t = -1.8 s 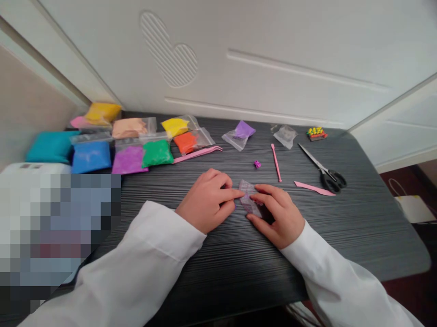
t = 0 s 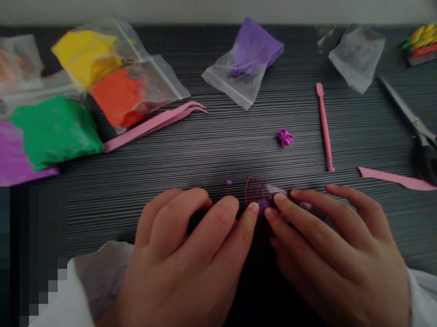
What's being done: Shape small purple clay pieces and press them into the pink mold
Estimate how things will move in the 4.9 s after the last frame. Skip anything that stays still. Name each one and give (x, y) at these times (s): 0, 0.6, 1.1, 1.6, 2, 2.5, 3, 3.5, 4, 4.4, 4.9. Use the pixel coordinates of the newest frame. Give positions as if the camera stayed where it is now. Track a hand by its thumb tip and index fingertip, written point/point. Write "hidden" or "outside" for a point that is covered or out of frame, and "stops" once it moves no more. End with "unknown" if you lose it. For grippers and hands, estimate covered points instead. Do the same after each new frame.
clear pink protractor mold: (264, 198) (265, 198) (265, 197) (265, 196) (264, 201) (270, 205) (287, 198) (242, 213) (234, 244) (232, 249) (230, 246)
small purple clay disc: (262, 206) (262, 206) (262, 206) (262, 206) (262, 206) (272, 192) (286, 171) (220, 175) (216, 208) (214, 215) (214, 213)
left hand: (236, 236)/(255, 213) (244, 249)/(260, 227) (248, 245)/(261, 223) (251, 242)/(260, 219) (247, 240)/(261, 219) (228, 227)/(246, 205) (217, 233)/(227, 191) unknown
right hand: (281, 239)/(265, 222) (283, 239)/(270, 220) (284, 233)/(268, 219) (283, 233)/(268, 222) (279, 243)/(268, 217) (303, 239)/(286, 210) (382, 191)/(310, 178) unknown

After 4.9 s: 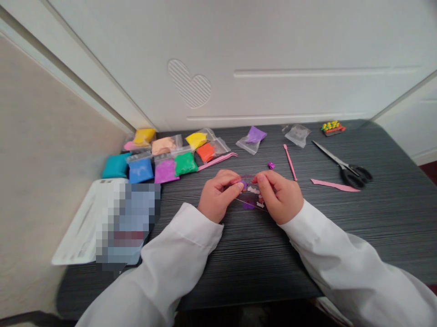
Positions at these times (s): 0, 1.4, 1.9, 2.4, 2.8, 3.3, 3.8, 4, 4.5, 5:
small purple clay disc: (243, 184) (244, 184) (244, 187) (243, 186) (245, 182) (245, 179) (245, 177) stops
left hand: (244, 184)/(245, 191) (246, 187)/(246, 192) (245, 189)/(245, 191) (245, 189)/(244, 191) (239, 185)/(237, 176) (237, 183)/(242, 175) (239, 182)/(243, 174) (242, 183)/(243, 174) (243, 183)/(243, 174) (242, 183)/(244, 177)
right hand: (260, 178)/(253, 183) (260, 180)/(253, 185) (261, 181)/(253, 186) (261, 181)/(254, 186) (264, 178)/(257, 182) (264, 179)/(256, 179) (262, 181)/(255, 179) (260, 183)/(253, 180) (255, 188)/(251, 182) (253, 190)/(252, 183)

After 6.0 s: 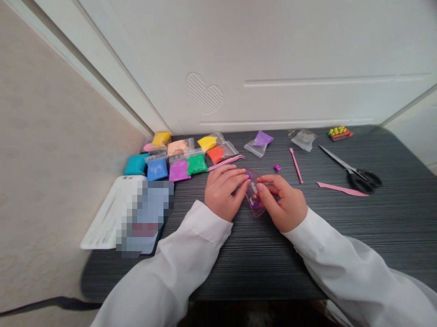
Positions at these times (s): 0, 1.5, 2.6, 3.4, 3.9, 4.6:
left hand: (247, 184)/(250, 178) (248, 183)/(251, 177) (243, 182)/(247, 174) (247, 180)/(246, 173) (245, 176)/(244, 168) (247, 181)/(246, 181)

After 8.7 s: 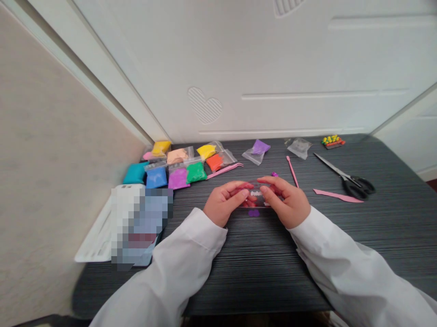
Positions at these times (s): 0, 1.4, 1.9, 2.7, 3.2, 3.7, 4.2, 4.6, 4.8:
small purple clay disc: hidden hidden (245, 196) (245, 193) (245, 192) (244, 192) (246, 181) stops
left hand: (248, 193)/(253, 188) (249, 194)/(252, 191) (247, 193)/(253, 190) (250, 195)/(250, 193) (251, 197)/(252, 185) (248, 195)/(249, 185) (240, 188)/(243, 180) (236, 180)/(236, 170) (240, 183)/(242, 179)
right hand: (263, 191)/(258, 182) (263, 193)/(257, 185) (264, 192)/(259, 184) (263, 193)/(257, 184) (264, 192)/(258, 183) (264, 192)/(258, 183) (263, 190)/(265, 184) (259, 194)/(266, 191) (258, 194)/(263, 191)

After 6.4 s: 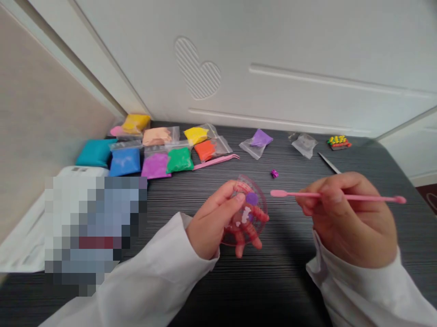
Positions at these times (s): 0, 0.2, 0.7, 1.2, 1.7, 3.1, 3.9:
clear pink protractor mold: (246, 211) (250, 199) (252, 198) stops
pink double-ended sculpting stick: (338, 196) (331, 199) (329, 211) (327, 213) (324, 218) stops
left hand: (248, 195)/(250, 198) (252, 199)/(251, 198) (251, 203)/(253, 206) (254, 207)/(253, 210) stops
right hand: (331, 192)/(329, 197) (322, 191)/(311, 194) (293, 204)/(304, 206) (284, 203)/(297, 207) (279, 206)/(292, 206) stops

